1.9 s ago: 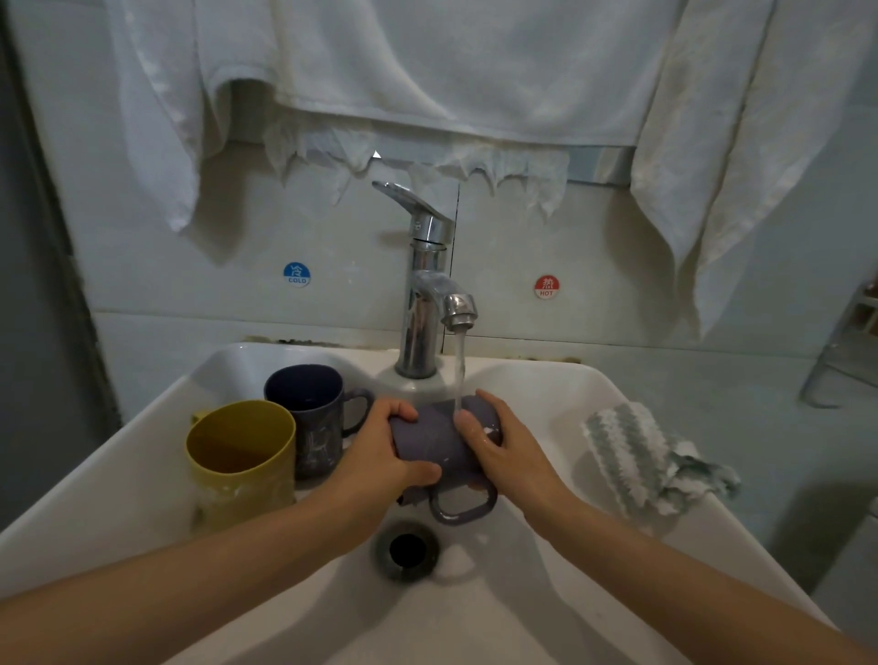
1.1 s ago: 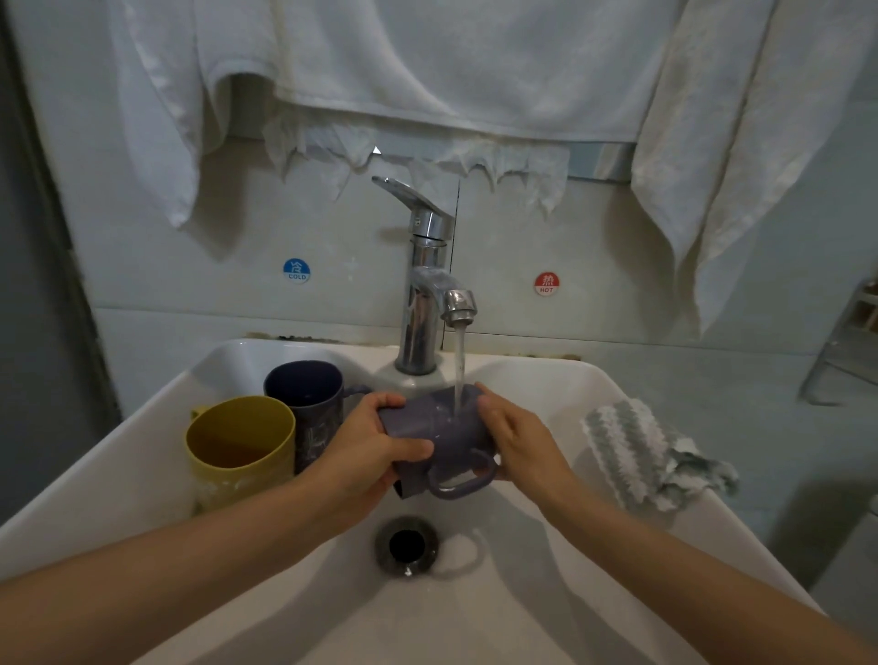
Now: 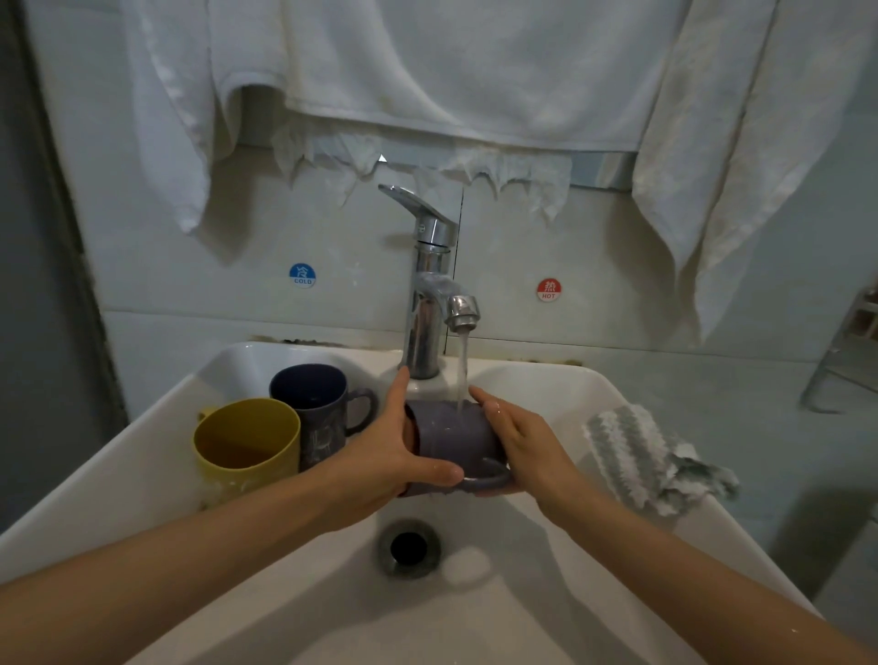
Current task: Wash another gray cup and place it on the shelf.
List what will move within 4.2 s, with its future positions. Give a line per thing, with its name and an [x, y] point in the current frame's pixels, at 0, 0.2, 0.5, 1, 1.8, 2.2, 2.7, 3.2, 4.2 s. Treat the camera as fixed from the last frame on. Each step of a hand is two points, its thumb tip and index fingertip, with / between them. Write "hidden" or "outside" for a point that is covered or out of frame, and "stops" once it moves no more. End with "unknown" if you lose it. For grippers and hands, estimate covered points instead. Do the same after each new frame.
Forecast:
purple-gray plastic mug: [454, 443] [444, 440] [448, 429] [458, 442] [483, 409] [504, 415] [501, 419] [487, 432] [511, 432]
left hand: [471, 481]/[417, 365] [457, 454]/[418, 360] [441, 430]/[415, 358] [460, 443]/[443, 362] [439, 401]/[446, 407] [466, 437]/[465, 410] [430, 392]/[466, 422] [433, 386]/[451, 426] [445, 395]/[460, 420]
right hand: [484, 398]/[470, 383] [461, 410]/[470, 371] [505, 383]/[483, 370] [496, 391]/[474, 405] [491, 396]/[492, 411] [506, 407]/[498, 420] [504, 417]/[483, 422] [482, 440]/[470, 433] [509, 450]/[499, 425]

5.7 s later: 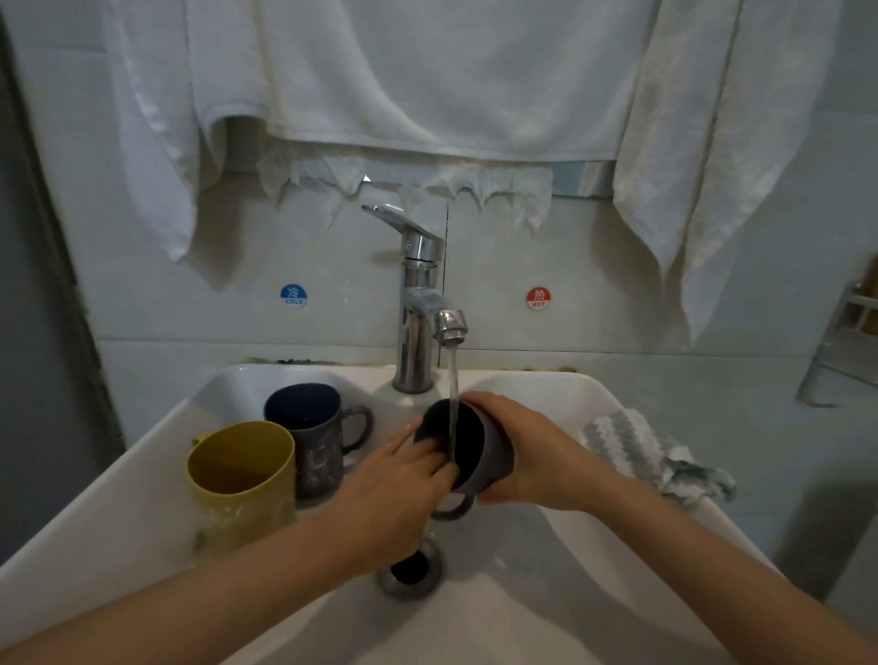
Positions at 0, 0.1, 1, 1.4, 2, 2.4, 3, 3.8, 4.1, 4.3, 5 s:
purple-gray plastic mug: [466, 446] [465, 448] [456, 434] [463, 438] [470, 433] [470, 418] [473, 439] [454, 443] [445, 443] [455, 430] [458, 438]
left hand: [420, 529]/[461, 476] [404, 524]/[442, 474] [484, 467]/[483, 460] [454, 495]/[476, 466] [439, 478]/[476, 447] [485, 484]/[490, 470] [476, 492]/[491, 477] [447, 497]/[451, 479] [481, 422]/[486, 438] [511, 463]/[475, 481] [467, 480]/[483, 456]
right hand: [465, 497]/[450, 398] [462, 498]/[448, 398] [450, 506]/[455, 383] [455, 501]/[451, 399] [461, 494]/[460, 391] [462, 485]/[471, 382] [467, 503]/[454, 409] [447, 505]/[444, 409] [420, 491]/[428, 411] [442, 480]/[446, 398] [463, 493]/[451, 390]

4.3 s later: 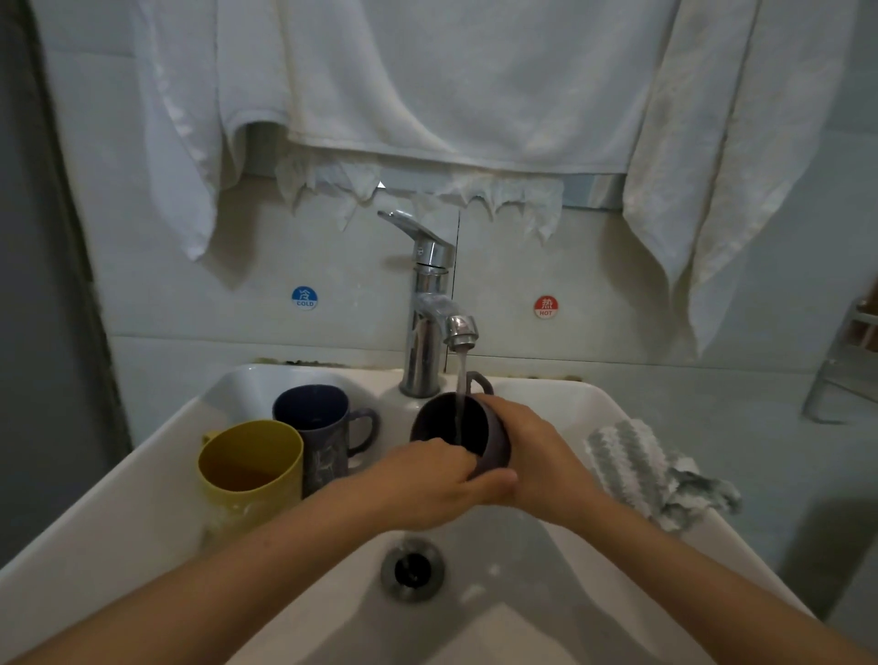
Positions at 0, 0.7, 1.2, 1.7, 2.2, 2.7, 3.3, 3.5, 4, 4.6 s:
purple-gray plastic mug: [462, 435] [465, 443] [453, 445] [476, 454] [481, 459] [464, 479] [455, 462] [448, 469] [437, 457] [443, 466]
left hand: [517, 469]/[481, 486] [473, 485]/[489, 462] [490, 431]/[500, 438] [499, 428]/[511, 429] [479, 447]/[491, 447] [417, 426]/[423, 402] [417, 425]/[422, 462] [404, 414]/[436, 468] [434, 447]/[426, 438] [441, 495]/[429, 408]
right hand: [449, 484]/[453, 403] [469, 498]/[458, 395] [445, 496]/[452, 408] [450, 492]/[467, 402] [461, 496]/[480, 416] [457, 504]/[477, 438] [460, 513]/[461, 417] [460, 508]/[449, 415] [472, 478]/[437, 425] [435, 474]/[457, 400]

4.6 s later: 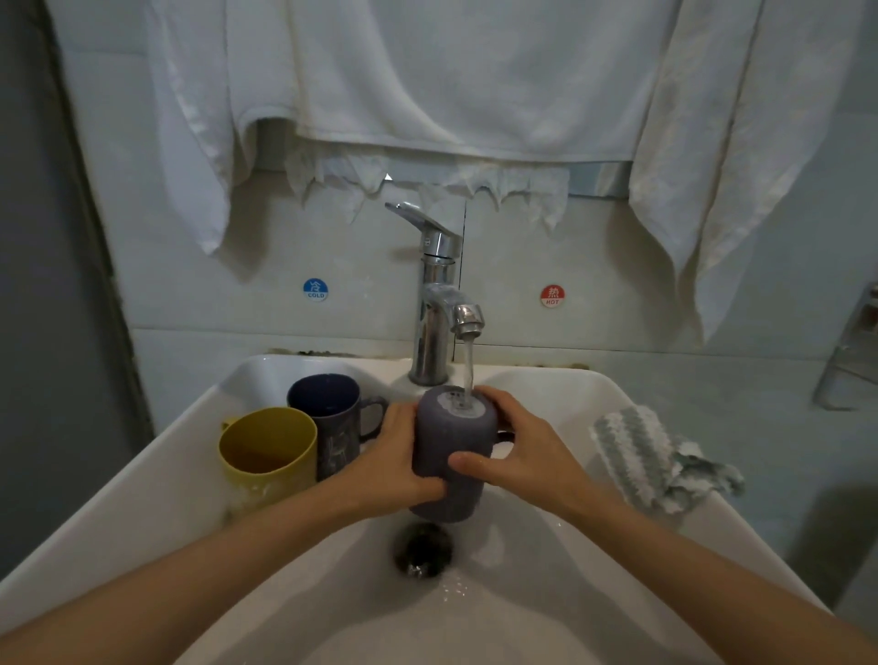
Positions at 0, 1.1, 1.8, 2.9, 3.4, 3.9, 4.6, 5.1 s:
purple-gray plastic mug: [451, 451] [457, 468] [454, 480] [460, 462] [454, 476] [449, 489] [462, 475] [453, 464]
gray and white striped dishcloth: [656, 463] [656, 463] [656, 463] [636, 440] [560, 424] [450, 401] [492, 416] [491, 412]
left hand: [449, 479]/[437, 396] [459, 390]/[399, 332] [486, 446]/[452, 398] [493, 481]/[454, 401] unknown
right hand: [443, 458]/[465, 387] [442, 467]/[464, 396] [443, 487]/[454, 412] [614, 414]/[591, 404] unknown

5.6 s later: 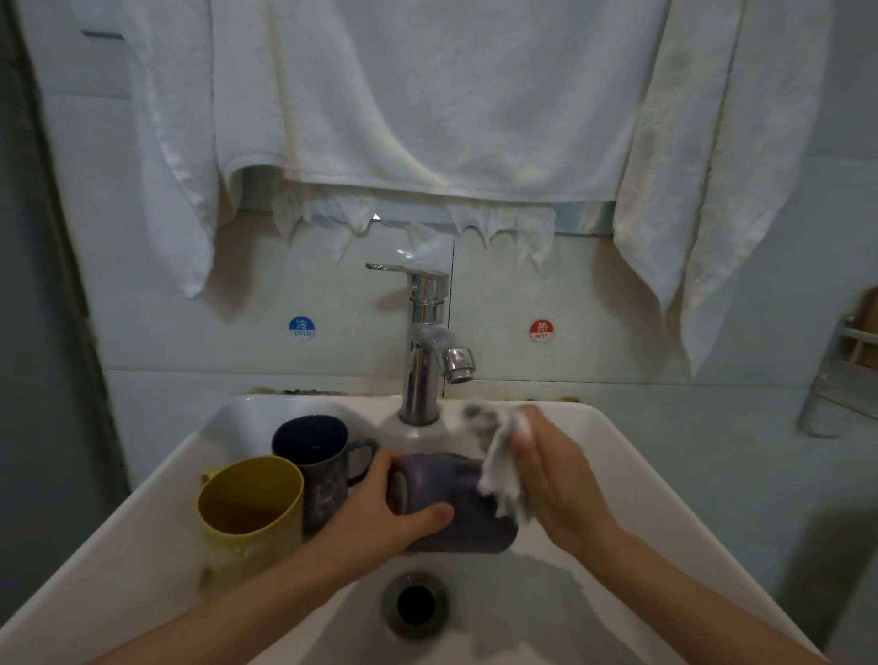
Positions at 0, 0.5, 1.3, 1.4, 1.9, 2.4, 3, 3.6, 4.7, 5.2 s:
purple-gray plastic mug: [453, 503] [452, 537] [438, 504] [438, 495] [436, 473] [444, 466] [434, 482] [435, 472] [443, 486] [452, 465]
gray and white striped dishcloth: [499, 459] [423, 508] [435, 499] [452, 495] [508, 488] [423, 506] [471, 493] [507, 485] [426, 508] [524, 487]
left hand: [452, 502]/[423, 459] [463, 540]/[432, 455] [452, 532]/[417, 450] [449, 527]/[414, 447] [453, 505]/[383, 428] [455, 525]/[419, 443] [462, 536]/[419, 440] [451, 509]/[406, 437] [481, 552]/[438, 471] [479, 511]/[410, 402]
right hand: [513, 420]/[485, 411] [419, 495]/[388, 463] [436, 482]/[410, 453] [446, 466]/[424, 441] [490, 441]/[479, 449] [418, 507]/[396, 484] [458, 448]/[447, 423] [496, 436]/[488, 420] [407, 505]/[383, 475] [494, 436]/[482, 433]

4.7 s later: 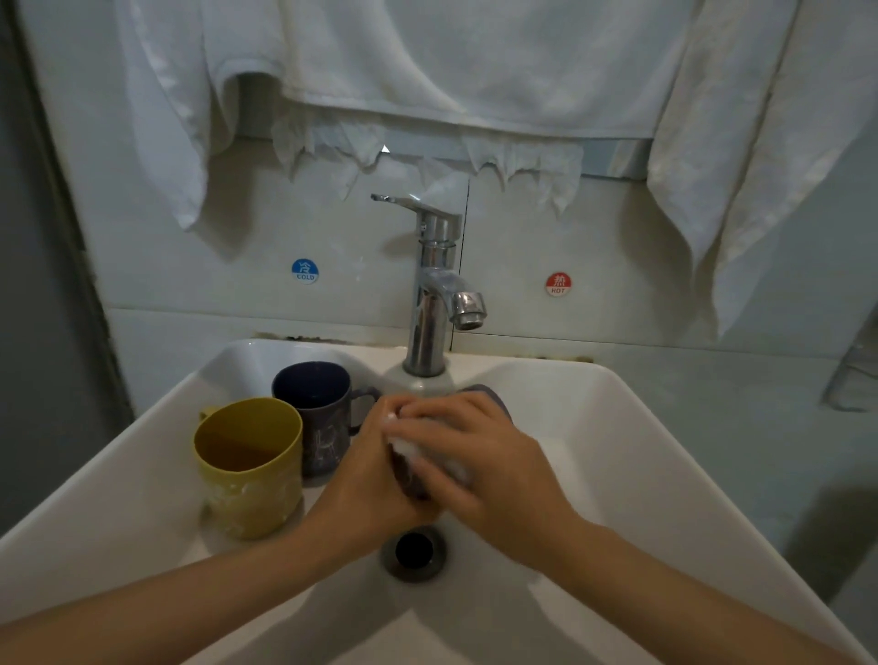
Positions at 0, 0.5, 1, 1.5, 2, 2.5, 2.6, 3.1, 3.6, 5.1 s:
purple-gray plastic mug: [446, 436] [456, 416] [446, 398] [456, 395] [438, 434] [460, 424] [466, 422] [452, 432] [441, 437] [462, 442]
gray and white striped dishcloth: [425, 450] [529, 440] [534, 433] [429, 450] [459, 429] [528, 464] [532, 462] [516, 445] [499, 446] [527, 431]
left hand: [483, 503]/[441, 421] [482, 464]/[415, 350] [463, 445]/[389, 350] [467, 463]/[421, 360] [470, 483]/[430, 383] [468, 494]/[437, 368] [490, 487]/[437, 354] [472, 480]/[431, 393] [470, 477]/[427, 397] [475, 459]/[426, 371]
right hand: [407, 451]/[383, 421] [502, 390]/[490, 387] [515, 372]/[511, 359] [409, 443]/[394, 400] [454, 427]/[432, 398] [522, 384]/[507, 370] [529, 388]/[514, 372] [495, 389]/[501, 375] [464, 414]/[465, 395] [512, 369]/[497, 361]

